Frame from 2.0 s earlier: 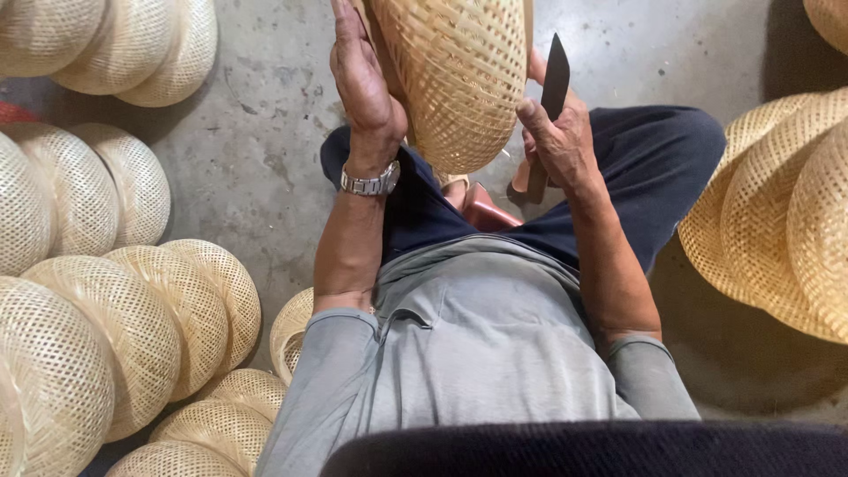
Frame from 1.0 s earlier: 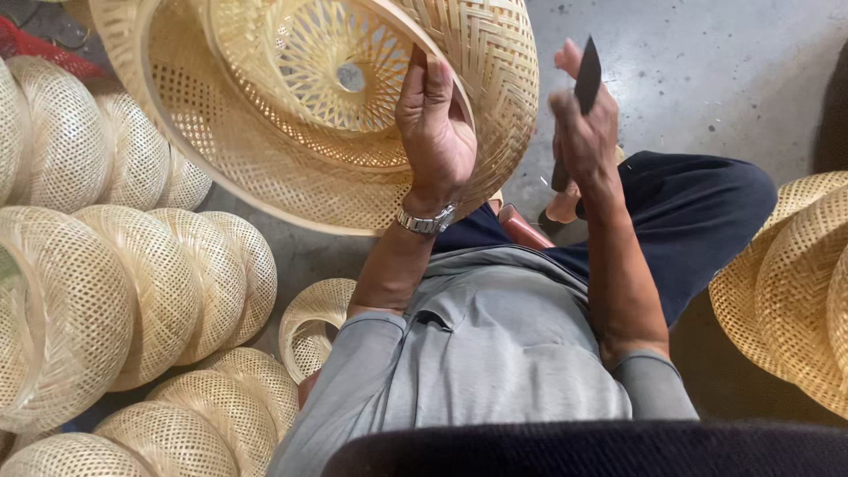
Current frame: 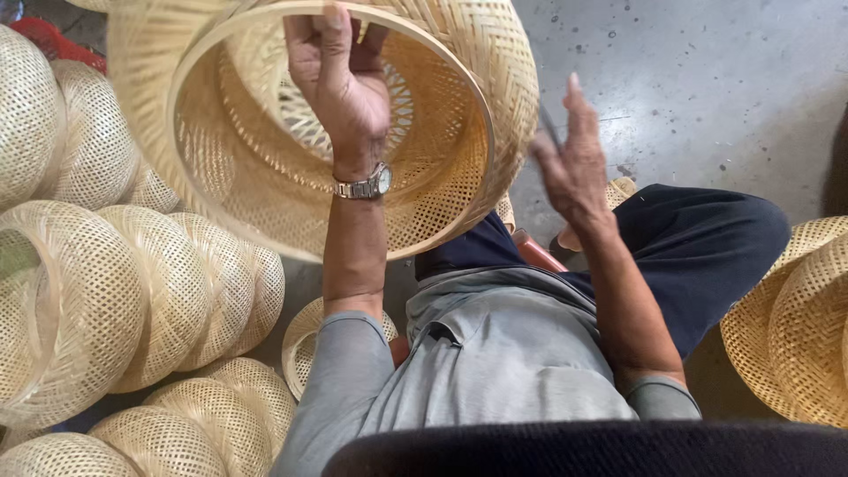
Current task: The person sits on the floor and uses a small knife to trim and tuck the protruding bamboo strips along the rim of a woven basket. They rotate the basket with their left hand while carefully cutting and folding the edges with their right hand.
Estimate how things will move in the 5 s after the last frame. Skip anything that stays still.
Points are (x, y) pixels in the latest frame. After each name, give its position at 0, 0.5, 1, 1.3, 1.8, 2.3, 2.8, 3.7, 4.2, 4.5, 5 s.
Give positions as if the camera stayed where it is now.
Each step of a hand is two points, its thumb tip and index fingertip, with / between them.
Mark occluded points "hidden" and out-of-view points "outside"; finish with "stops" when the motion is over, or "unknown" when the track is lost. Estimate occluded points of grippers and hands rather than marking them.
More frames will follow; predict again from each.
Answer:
round woven bamboo basket: (322, 95) (268, 145) (259, 156) (261, 165) (256, 168) (268, 167) (264, 149) (307, 132) (296, 134) (304, 128) (293, 150)
dark-bladed knife with wooden handle: (556, 143) (551, 173) (535, 196) (473, 173) (467, 172) (561, 160) (499, 194) (510, 178) (534, 176) (506, 192) (532, 189)
left hand: (332, 11)/outside (240, 84)/(205, 69) (211, 114)/(168, 100) (235, 136)/(178, 124) (324, 139)/(323, 142) (292, 89)/(295, 89) (224, 79)/(241, 85) (243, 115)/(245, 69) (366, 119)/(365, 99) (376, 131)/(374, 114) (385, 141)/(381, 134)
right hand: (520, 145)/(575, 77) (533, 167)/(531, 140) (489, 186)/(504, 141) (425, 187)/(468, 110) (423, 169)/(455, 96) (534, 144)/(519, 129) (454, 203)/(473, 134) (460, 186)/(524, 103) (505, 160)/(497, 117) (474, 188)/(453, 149) (485, 168)/(488, 165)

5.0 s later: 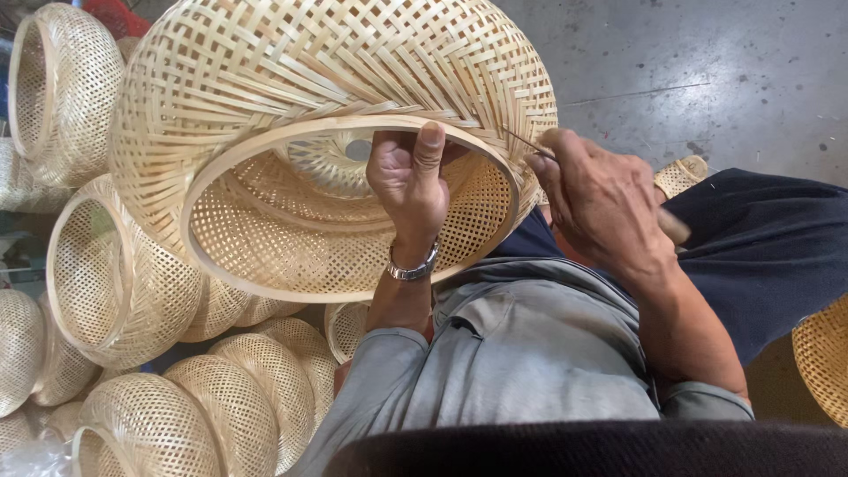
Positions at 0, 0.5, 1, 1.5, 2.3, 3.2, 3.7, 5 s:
dark-bladed knife with wooden handle: (594, 183) (601, 188) (580, 188) (570, 186) (559, 156) (573, 160) (544, 170) (559, 153)
left hand: (431, 127)/(427, 118) (412, 121)/(403, 100) (410, 127)/(395, 100) (414, 126)/(399, 96) (423, 130)/(411, 104) (395, 127)/(384, 103) (398, 129)/(386, 105) (394, 129)/(377, 101)
right hand: (541, 158)/(544, 152) (554, 163)/(556, 158) (529, 164)/(542, 164) (526, 158)/(545, 166) (528, 143)/(542, 169) (538, 141)/(539, 124) (505, 162)/(491, 128) (533, 152)/(514, 124)

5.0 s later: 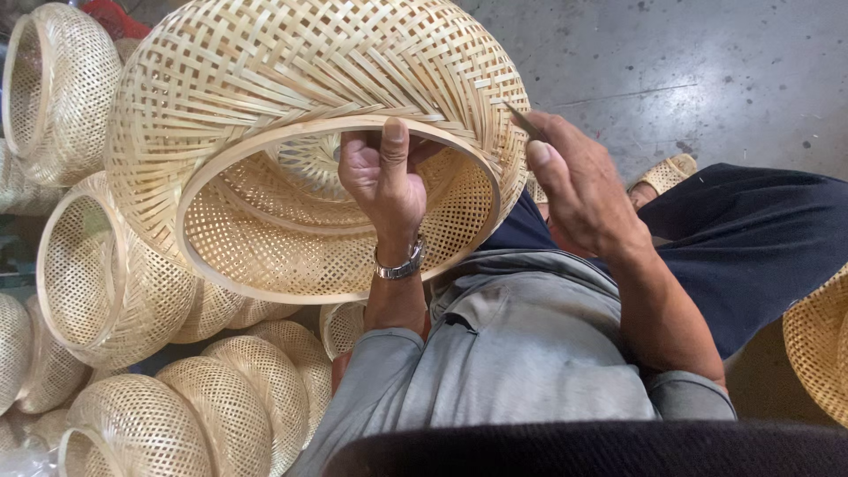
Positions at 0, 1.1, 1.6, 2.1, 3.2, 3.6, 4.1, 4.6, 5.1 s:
round woven bamboo basket: (318, 140) (323, 146) (325, 146) (323, 149) (349, 131) (342, 122) (347, 130) (350, 134) (356, 136)
dark-bladed knife with wooden handle: (556, 154) (542, 155) (538, 145) (538, 148) (585, 157) (613, 145) (585, 130) (597, 173) (590, 170)
left hand: (394, 128)/(377, 101) (425, 133)/(419, 110) (426, 134)/(416, 110) (427, 133)/(418, 109) (393, 136)/(378, 112) (373, 62)/(369, 40) (382, 103)/(381, 86) (404, 112)/(404, 99) (429, 117)/(422, 95)
right hand: (531, 153)/(512, 125) (504, 139)/(522, 159) (505, 129)/(516, 177) (505, 135)/(515, 168) (509, 182)/(604, 55) (590, 122)/(587, 99) (551, 116)/(564, 153) (525, 150)/(551, 159) (523, 137)/(552, 144)

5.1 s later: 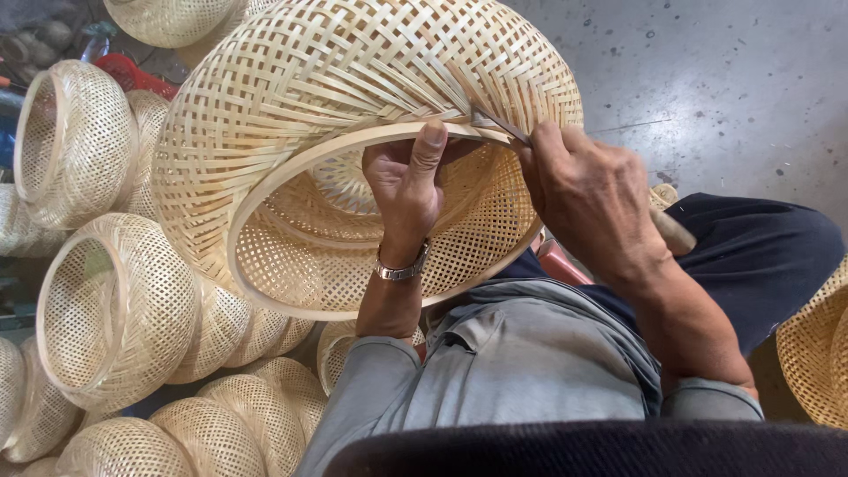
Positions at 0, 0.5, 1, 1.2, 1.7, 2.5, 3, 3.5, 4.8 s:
dark-bladed knife with wooden handle: (580, 175) (561, 155) (565, 127) (583, 144) (554, 169) (582, 178) (572, 178) (563, 174) (561, 135)
right hand: (519, 148)/(545, 154) (521, 144)/(537, 157) (535, 126)/(546, 158) (542, 146)/(550, 159) (507, 157)/(477, 112) (523, 153)/(547, 150) (521, 155)/(539, 158) (518, 153)/(538, 160) (523, 137)/(544, 155)

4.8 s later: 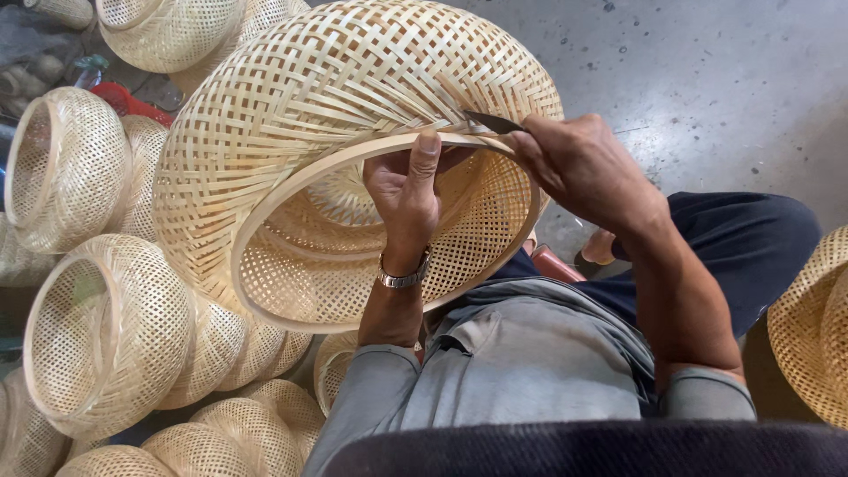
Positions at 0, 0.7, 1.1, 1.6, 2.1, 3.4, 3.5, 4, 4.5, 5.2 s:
dark-bladed knife with wooden handle: (543, 146) (538, 154) (556, 166) (547, 177) (572, 170) (540, 153) (539, 143) (559, 171) (544, 150) (575, 162)
left hand: (429, 137)/(423, 127) (430, 122)/(402, 101) (429, 115)/(403, 93) (430, 110)/(403, 88) (433, 110)/(406, 86) (434, 107)/(424, 90) (434, 104)/(425, 90) (434, 107)/(412, 88) (436, 108)/(420, 90) (425, 105)/(397, 84)

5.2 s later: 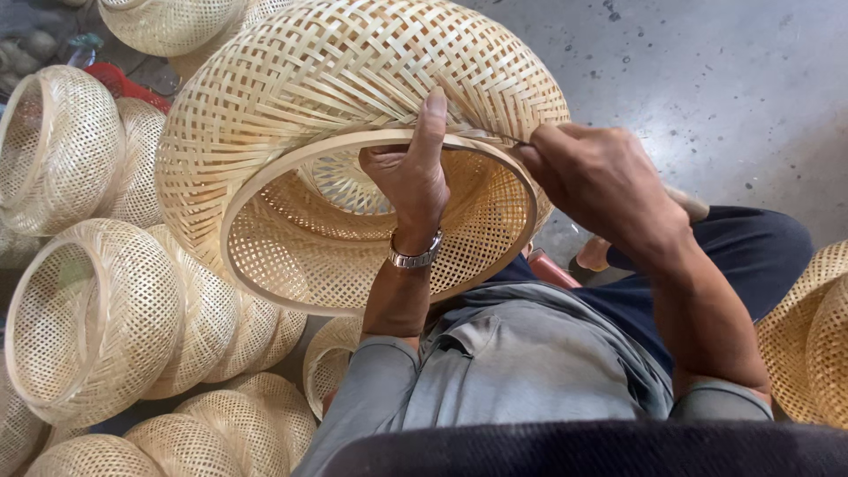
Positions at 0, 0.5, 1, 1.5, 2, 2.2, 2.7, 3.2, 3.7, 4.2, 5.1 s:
round woven bamboo basket: (360, 151) (361, 152) (360, 152) (360, 152) (362, 152) (361, 154) (370, 151) (366, 150) (371, 146) (377, 144) (381, 144)
dark-bladed knife with wooden handle: (583, 166) (589, 164) (562, 178) (549, 138) (544, 141) (547, 137) (550, 127) (569, 143) (554, 169) (553, 182) (560, 184)
left hand: (436, 103)/(410, 82) (444, 103)/(423, 82) (439, 101)/(429, 88) (438, 102)/(426, 85) (439, 103)/(417, 83) (439, 103)/(417, 83) (434, 103)/(417, 83) (430, 104)/(416, 84) (402, 133)/(419, 108) (421, 126)/(444, 109) (414, 130)/(444, 116)
right hand: (518, 157)/(544, 164) (513, 150)/(549, 154) (507, 146)/(532, 160) (512, 132)/(528, 159) (506, 134)/(522, 158) (506, 128)/(520, 161) (509, 128)/(523, 149) (523, 148)/(538, 151) (498, 175)/(479, 115) (503, 190)/(493, 120) (531, 168)/(514, 107)

